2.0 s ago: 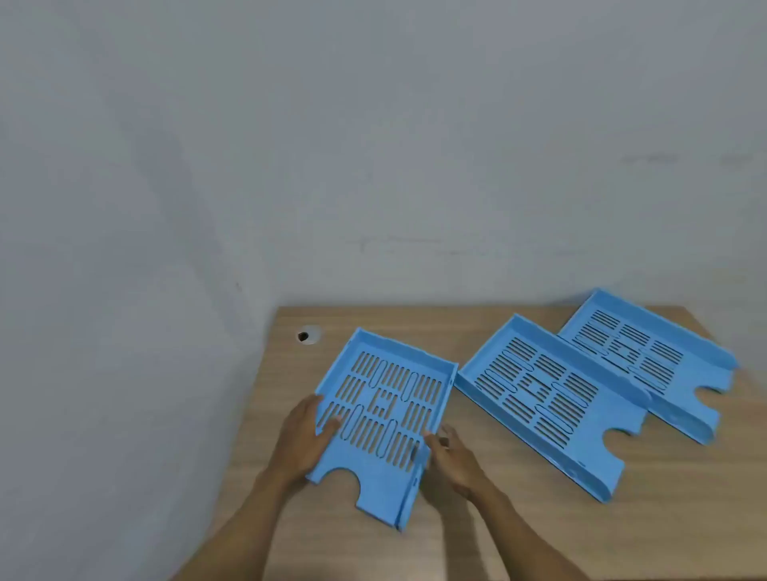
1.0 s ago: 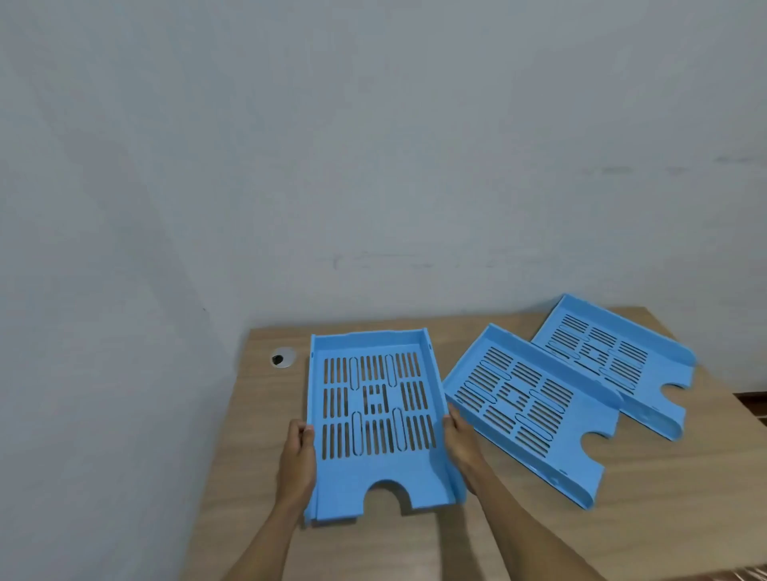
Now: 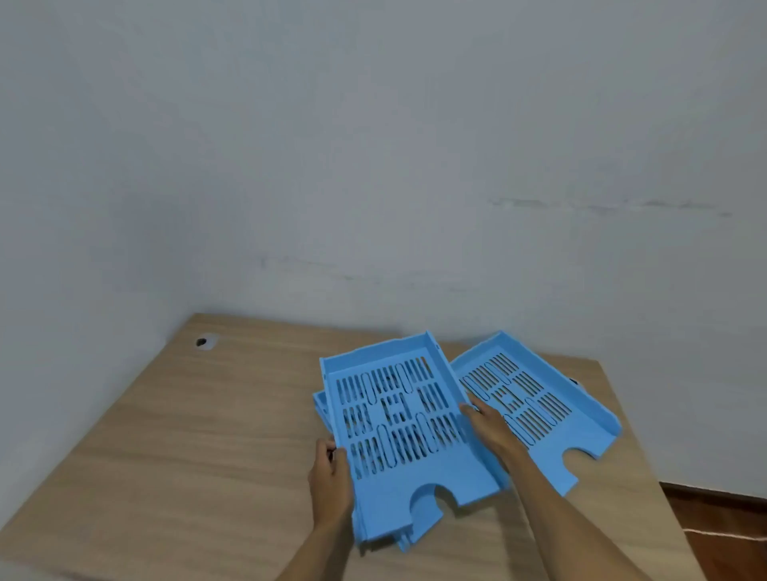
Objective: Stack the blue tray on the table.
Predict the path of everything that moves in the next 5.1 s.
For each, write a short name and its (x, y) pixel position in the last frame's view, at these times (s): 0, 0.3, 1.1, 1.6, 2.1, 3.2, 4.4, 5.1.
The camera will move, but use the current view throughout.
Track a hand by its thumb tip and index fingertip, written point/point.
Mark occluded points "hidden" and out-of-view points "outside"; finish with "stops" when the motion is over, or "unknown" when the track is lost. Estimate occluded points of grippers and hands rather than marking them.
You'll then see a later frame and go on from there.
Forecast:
blue slotted plastic tray: (401, 425) (403, 430) (382, 425) (391, 427) (385, 422) (361, 412) (360, 405) (360, 405)
blue slotted plastic tray: (411, 446) (411, 446) (411, 446) (411, 446) (392, 435) (363, 425) (361, 419) (361, 419)
blue slotted plastic tray: (524, 405) (524, 405) (524, 405) (524, 405) (524, 405) (524, 405) (514, 409) (509, 411)
left hand: (340, 452)/(340, 464) (347, 466)/(354, 474) (340, 439)/(328, 436) (360, 452)/(350, 455) (349, 443)/(346, 449) (301, 413)/(304, 406) (477, 392)/(468, 388) (504, 405)/(481, 399)
right hand: (460, 403)/(465, 394) (462, 407)/(461, 394) (444, 415)/(441, 397) (455, 402)/(453, 387) (449, 409)/(444, 393) (418, 413)/(417, 409) (565, 361)/(559, 365) (571, 379)/(566, 380)

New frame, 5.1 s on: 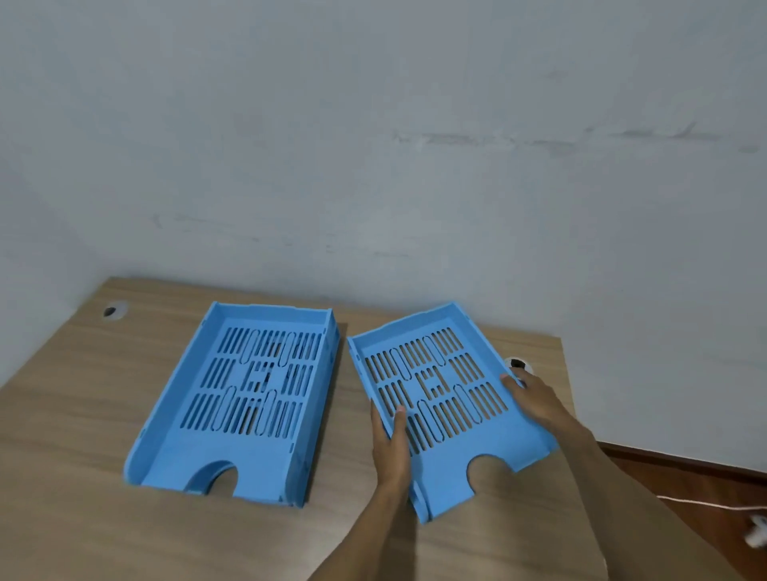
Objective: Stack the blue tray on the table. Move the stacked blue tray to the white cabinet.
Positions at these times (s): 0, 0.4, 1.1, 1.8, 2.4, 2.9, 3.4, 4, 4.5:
blue slotted plastic tray: (252, 392) (252, 392) (252, 392) (252, 392) (252, 392) (242, 392) (242, 394) (247, 389) (205, 333)
blue slotted plastic tray: (256, 406) (256, 406) (256, 406) (256, 406) (256, 406) (247, 406) (247, 408) (253, 404) (213, 350)
blue slotted plastic tray: (440, 397) (431, 371) (248, 377) (233, 377) (240, 374) (236, 376) (238, 378) (242, 371) (191, 307)
left hand: (404, 407)/(385, 394) (370, 372)/(366, 355) (151, 366)/(163, 347) (139, 373)/(154, 355) (144, 370)/(157, 353) (135, 368)/(180, 387) (144, 377)/(187, 396) (141, 365)/(193, 382) (76, 291)/(130, 312)
right hand: (501, 373)/(502, 369) (502, 359)/(508, 372) (288, 393)/(293, 380) (274, 406)/(282, 364) (275, 408)/(297, 373) (290, 372)/(257, 394) (279, 375)/(262, 386) (281, 365)/(281, 375) (232, 299)/(215, 317)

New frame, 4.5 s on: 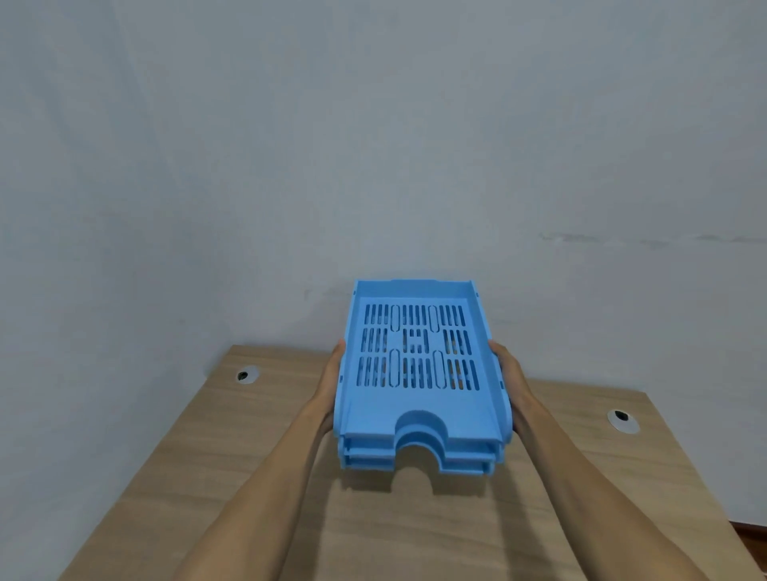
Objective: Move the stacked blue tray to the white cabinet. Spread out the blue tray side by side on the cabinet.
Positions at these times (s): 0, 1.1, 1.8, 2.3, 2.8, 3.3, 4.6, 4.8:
blue slotted plastic tray: (418, 377) outside hidden hidden hidden hidden hidden hidden
blue slotted plastic tray: (418, 393) outside hidden hidden hidden hidden hidden hidden
blue slotted plastic tray: (417, 355) outside hidden hidden hidden hidden hidden hidden
left hand: (351, 340)/(380, 357) outside unknown
right hand: (482, 343)/(461, 358) (368, 519)/(349, 559) unknown

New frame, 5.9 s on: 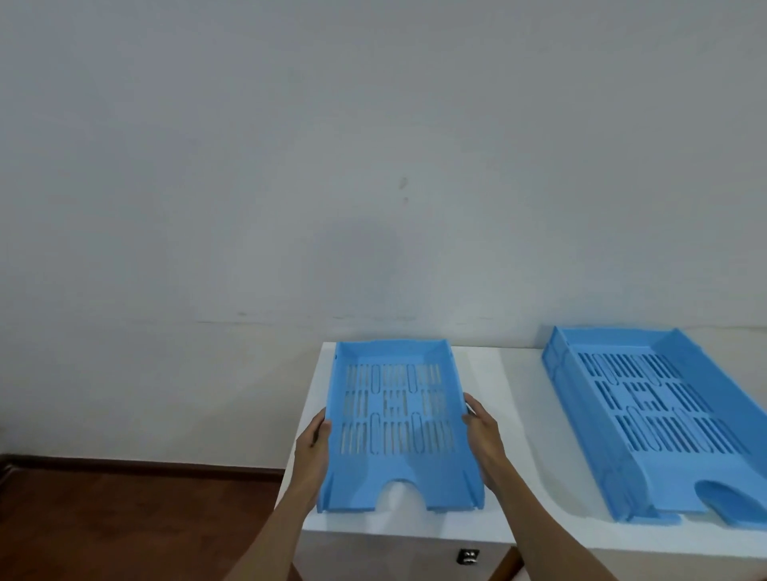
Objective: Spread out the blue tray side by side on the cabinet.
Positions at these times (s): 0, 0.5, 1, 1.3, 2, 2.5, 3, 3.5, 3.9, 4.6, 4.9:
blue slotted plastic tray: (648, 407) (648, 407) (648, 407) (648, 407) (642, 407) (623, 399) (562, 350) (489, 383) (498, 392) (498, 412) (498, 414)
blue slotted plastic tray: (397, 416) (381, 404) (375, 403) stops
left hand: (330, 421)/(341, 411) (315, 406)/(324, 397) (348, 364)/(343, 353) (458, 375)/(460, 369) (666, 447)/(646, 432) (624, 429)/(616, 407) (536, 380)/(540, 359) (448, 412)/(442, 389) (463, 416)/(448, 390) (475, 437)/(452, 405) (472, 445)/(450, 407)
right hand: (465, 414)/(455, 397) (445, 402)/(434, 391) (494, 379)/(487, 362) (598, 373)/(585, 350) outside outside/(761, 418) (703, 379)/(681, 362) (594, 411)/(582, 394) (603, 431)/(598, 409) (606, 452)/(608, 421) (602, 448)/(608, 425)

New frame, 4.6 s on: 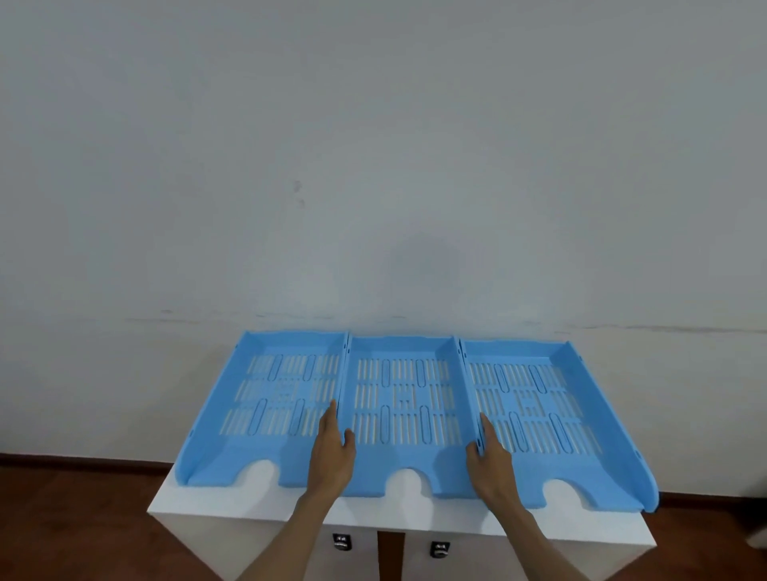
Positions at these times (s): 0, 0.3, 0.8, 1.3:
left hand: (348, 429)/(333, 399) (351, 437)/(336, 401) (367, 420)/(338, 382) (367, 423)/(339, 383)
right hand: (474, 444)/(484, 415) (472, 440)/(484, 419) (462, 423)/(477, 398) (453, 424)/(474, 397)

